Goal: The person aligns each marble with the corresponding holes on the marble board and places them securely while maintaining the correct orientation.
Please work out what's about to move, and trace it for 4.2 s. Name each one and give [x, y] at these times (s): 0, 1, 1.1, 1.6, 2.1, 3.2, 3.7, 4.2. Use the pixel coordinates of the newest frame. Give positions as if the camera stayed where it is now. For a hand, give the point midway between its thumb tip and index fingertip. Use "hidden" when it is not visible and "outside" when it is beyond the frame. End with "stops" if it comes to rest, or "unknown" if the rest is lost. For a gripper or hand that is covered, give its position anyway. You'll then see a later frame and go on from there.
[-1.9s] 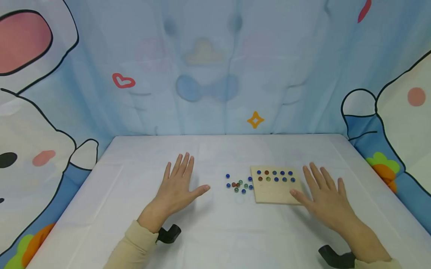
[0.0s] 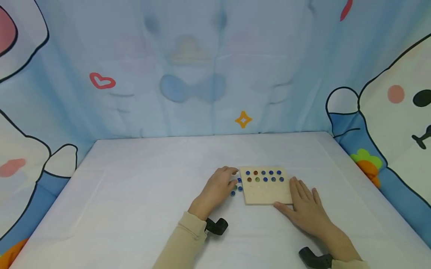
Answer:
blue glass marble: [239, 180] hidden hidden hidden hidden hidden hidden [285, 186]
left hand: [249, 175] [252, 176] [252, 176] [258, 173] [270, 177] [298, 183] stops

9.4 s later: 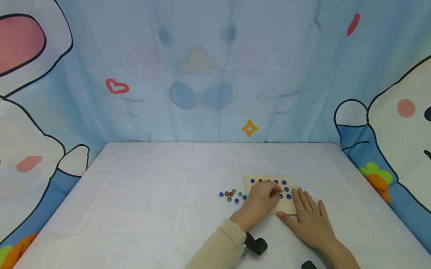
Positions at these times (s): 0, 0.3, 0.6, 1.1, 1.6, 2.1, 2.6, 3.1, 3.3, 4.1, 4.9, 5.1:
left hand: [290, 191] [285, 190] [277, 188] [262, 184] [250, 180] [241, 181] [235, 186] [236, 192] [236, 191] [244, 185] [263, 186] [267, 187]

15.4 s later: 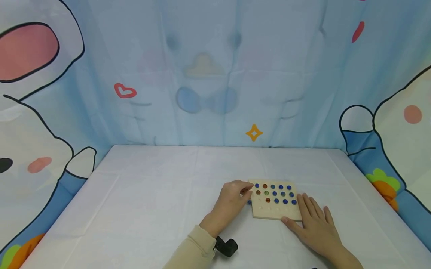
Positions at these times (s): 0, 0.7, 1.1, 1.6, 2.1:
left hand: [263, 188] [250, 187] [246, 189] [246, 197] [246, 200]

